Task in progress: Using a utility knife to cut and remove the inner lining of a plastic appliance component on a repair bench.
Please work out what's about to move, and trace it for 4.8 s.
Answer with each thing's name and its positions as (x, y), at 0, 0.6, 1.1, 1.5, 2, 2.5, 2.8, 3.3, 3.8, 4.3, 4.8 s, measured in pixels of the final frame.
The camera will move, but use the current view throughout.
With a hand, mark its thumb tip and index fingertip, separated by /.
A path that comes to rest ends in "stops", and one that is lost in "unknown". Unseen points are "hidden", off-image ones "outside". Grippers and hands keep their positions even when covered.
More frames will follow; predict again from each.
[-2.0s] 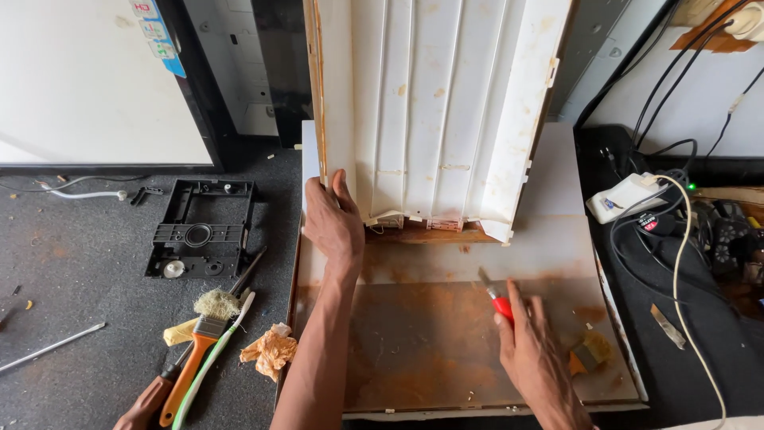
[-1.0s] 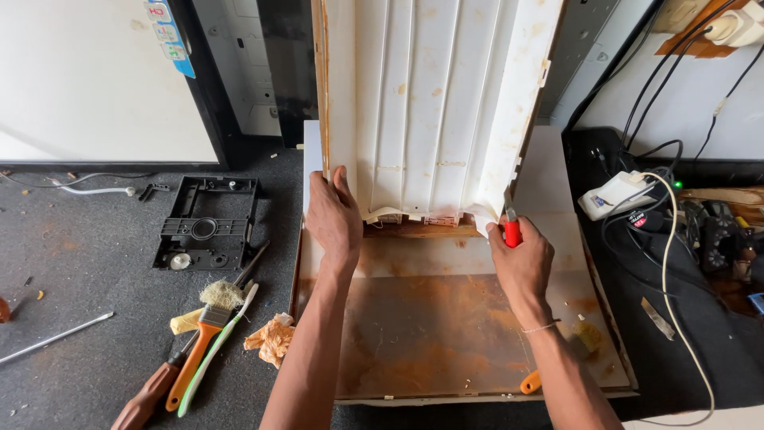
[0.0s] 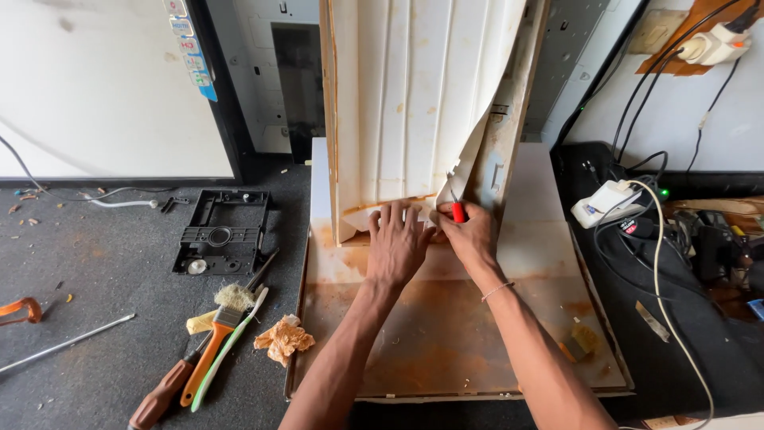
red utility knife: (458, 214) (472, 224) (523, 271) (495, 289) (507, 285) (504, 267) (502, 262) (499, 253) stops
white ribbed plastic liner: (418, 107) (416, 101) (414, 125) (417, 130) stops
left hand: (436, 232)/(417, 214) (428, 227)/(420, 218) (434, 224)/(422, 216) (431, 223)/(424, 215) (423, 225)/(422, 216) (426, 223)/(423, 217) (420, 223)/(422, 217) (430, 221)/(423, 218) stops
right hand: (430, 214)/(437, 209) (441, 219)/(445, 212) (509, 266)/(514, 244) (497, 269)/(489, 259) (498, 282)/(489, 256) (490, 260)/(473, 241) (484, 256)/(474, 250) (484, 251)/(485, 258) (485, 248)/(489, 258) (482, 251)/(480, 252) (480, 250)/(477, 249)

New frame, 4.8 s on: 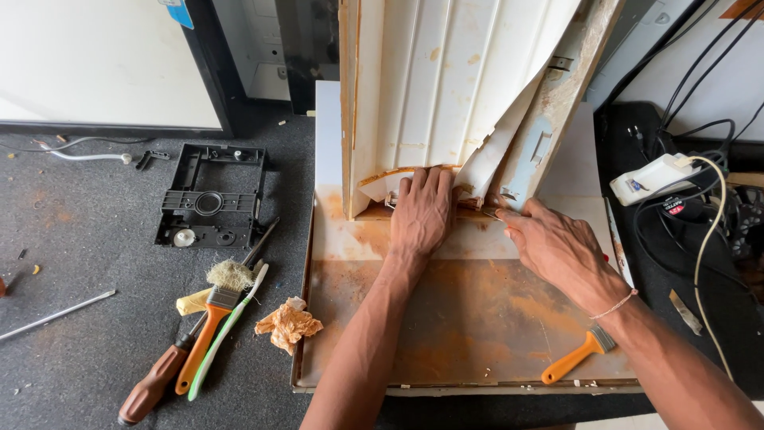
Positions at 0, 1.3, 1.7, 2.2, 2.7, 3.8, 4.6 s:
left hand: (460, 194)/(445, 189) (445, 196)/(445, 188) (448, 195)/(446, 189) (455, 193)/(446, 189) (447, 196)/(445, 189) (456, 192)/(445, 190) (446, 198)/(446, 188)
right hand: (511, 232)/(506, 229) (519, 230)/(512, 230) (513, 233)/(507, 235) (513, 226)/(512, 232) (522, 243)/(508, 232) (522, 240)/(515, 236) (517, 232)/(511, 229)

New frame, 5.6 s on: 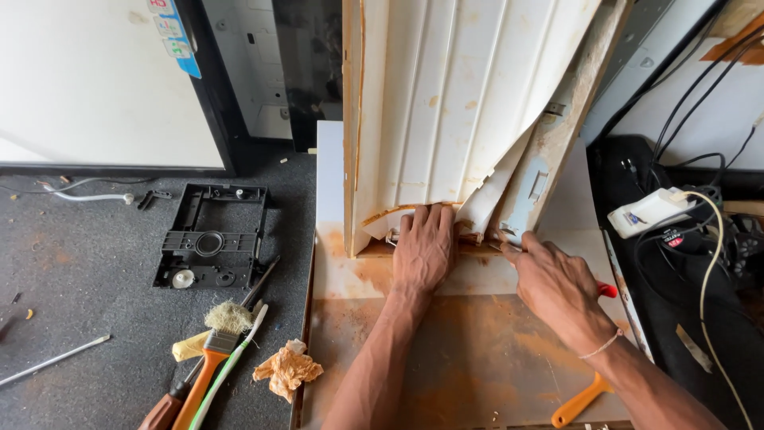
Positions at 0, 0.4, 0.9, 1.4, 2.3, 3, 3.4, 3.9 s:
red utility knife: (544, 264) (548, 265) (546, 265) (546, 263) (593, 332) (564, 347) (566, 350) (565, 341)
right hand: (525, 273)/(512, 266) (529, 275)/(513, 261) (527, 272)/(512, 266) (526, 262)/(509, 254) (575, 324)/(575, 298) (551, 341)/(545, 315) (548, 340)/(540, 311) (550, 337)/(541, 305)

